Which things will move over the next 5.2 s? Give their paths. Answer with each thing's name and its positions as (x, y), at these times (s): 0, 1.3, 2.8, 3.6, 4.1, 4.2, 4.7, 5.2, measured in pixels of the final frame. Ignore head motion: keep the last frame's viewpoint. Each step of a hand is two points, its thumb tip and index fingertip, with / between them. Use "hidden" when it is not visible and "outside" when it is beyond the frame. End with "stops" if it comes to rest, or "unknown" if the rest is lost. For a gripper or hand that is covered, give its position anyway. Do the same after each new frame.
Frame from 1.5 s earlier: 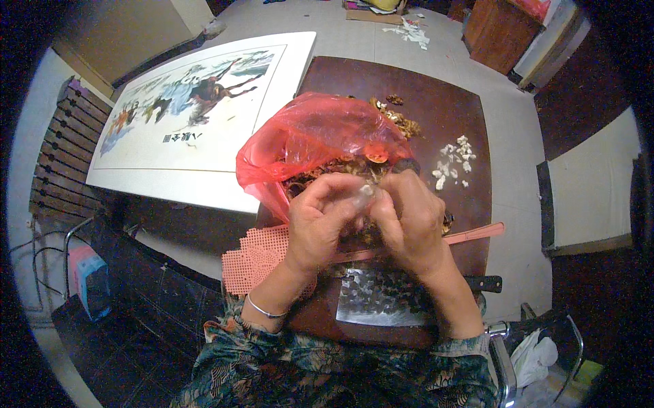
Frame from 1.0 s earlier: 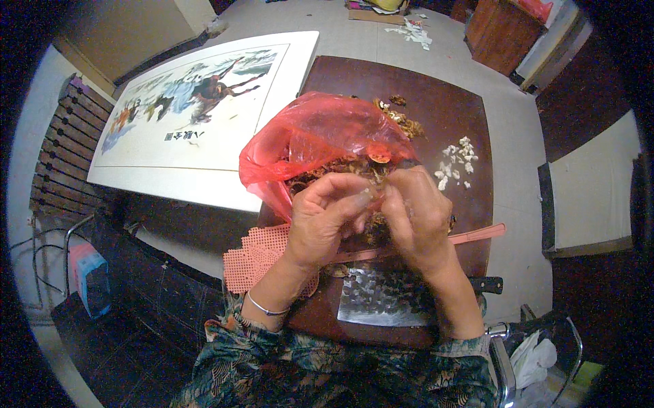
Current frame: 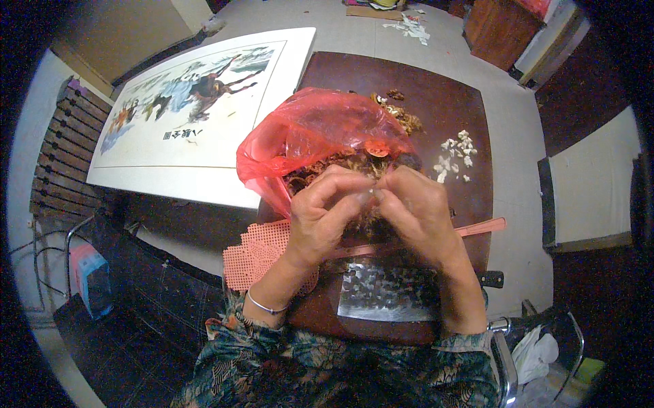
small pale walnut kernel piece: (372, 191) (368, 189) (362, 181) (368, 186) stops
left hand: (360, 197)/(368, 185) (360, 195)/(365, 185) (355, 187)/(356, 174) (365, 194)/(363, 185) (365, 193)/(363, 183) (364, 193)/(362, 183) (365, 193)/(366, 184) (362, 197)/(364, 169)

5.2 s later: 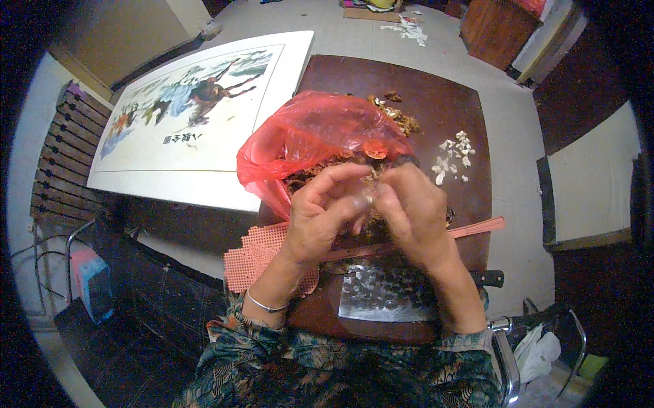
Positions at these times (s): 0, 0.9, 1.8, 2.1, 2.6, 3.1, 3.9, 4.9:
left hand: (361, 198)/(364, 171) (356, 199)/(357, 183) (353, 201)/(357, 185) (354, 200)/(358, 186) (363, 199)/(369, 184) (363, 199)/(367, 181) (363, 197)/(366, 184) (365, 196)/(372, 188)
right hand: (383, 188)/(389, 183) (375, 202)/(375, 190) (381, 196)/(383, 188) (377, 199)/(380, 189) (382, 195)/(386, 184) (379, 195)/(380, 185) (380, 197)/(380, 187) (383, 190)/(391, 185)

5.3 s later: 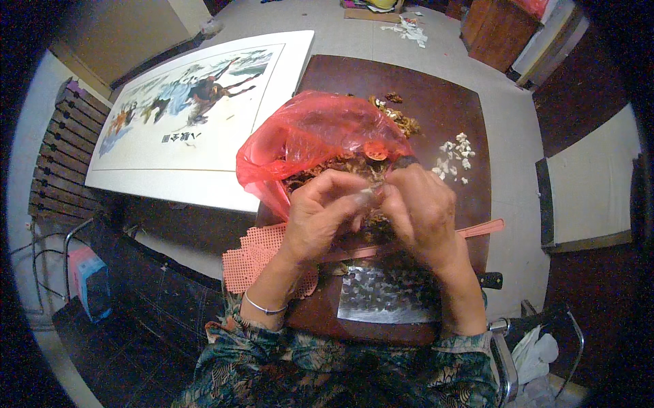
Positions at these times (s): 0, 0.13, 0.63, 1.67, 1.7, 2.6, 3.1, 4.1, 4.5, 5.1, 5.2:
left hand: (363, 195)/(366, 186) (360, 195)/(362, 184) (346, 187)/(354, 174) (364, 202)/(363, 187) (365, 202)/(363, 187) (362, 200)/(360, 179) (364, 205)/(365, 188) (359, 192)/(360, 181) (359, 193)/(362, 185) stops
right hand: (388, 189)/(395, 184) (394, 185)/(400, 181) (389, 191)/(392, 184) (376, 197)/(379, 190) (377, 197)/(379, 191) (375, 196)/(375, 187) (380, 194)/(386, 189) (378, 196)/(381, 189) (378, 197)/(379, 188) (381, 195)/(385, 193) (382, 194)/(387, 191)

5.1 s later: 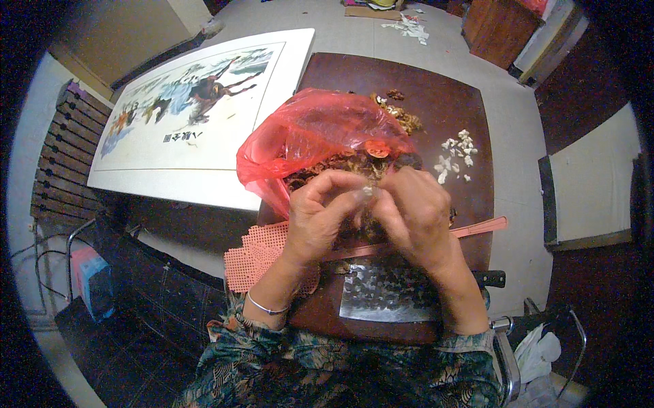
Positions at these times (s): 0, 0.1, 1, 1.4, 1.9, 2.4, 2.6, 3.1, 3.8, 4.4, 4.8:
small pale walnut kernel piece: hidden hidden hidden hidden hidden hidden hidden (351, 183) (366, 193) (366, 190) (371, 192)
left hand: (361, 192)/(362, 185) (360, 192)/(363, 184) (360, 196)/(364, 185) (357, 198)/(362, 185) (349, 181)/(351, 172) (297, 155)/(320, 151) (296, 152)/(323, 142) (315, 167)/(356, 144) (354, 188)/(353, 170) (359, 193)/(360, 173) (362, 198)/(367, 177)
right hand: (381, 193)/(386, 191) (382, 192)/(387, 189) (381, 191)/(386, 187) (383, 184)/(390, 181) (376, 193)/(370, 174) (388, 195)/(386, 172) (338, 207)/(339, 183) (357, 195)/(358, 183) (397, 195)/(389, 183) (382, 197)/(384, 186) (382, 200)/(384, 192)

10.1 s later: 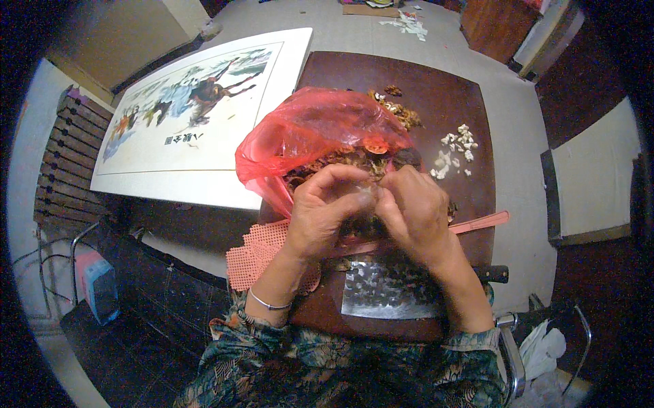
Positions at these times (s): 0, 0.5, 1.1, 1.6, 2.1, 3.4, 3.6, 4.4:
small pale walnut kernel piece: (371, 187) (367, 185) (370, 189) (370, 189) (374, 192) (381, 203) (380, 199) (376, 198)
left hand: (366, 196)/(365, 176) (365, 196)/(368, 177) (367, 198)/(365, 171) (368, 197)/(367, 178) (368, 202)/(369, 189) (373, 216)/(377, 195) (371, 208)/(375, 192) (369, 205)/(373, 194)
right hand: (384, 191)/(389, 188) (390, 186)/(394, 176) (385, 187)/(391, 182) (387, 191)/(392, 181) (382, 198)/(385, 188) (394, 208)/(398, 191) (391, 207)/(395, 194) (388, 203)/(388, 194)

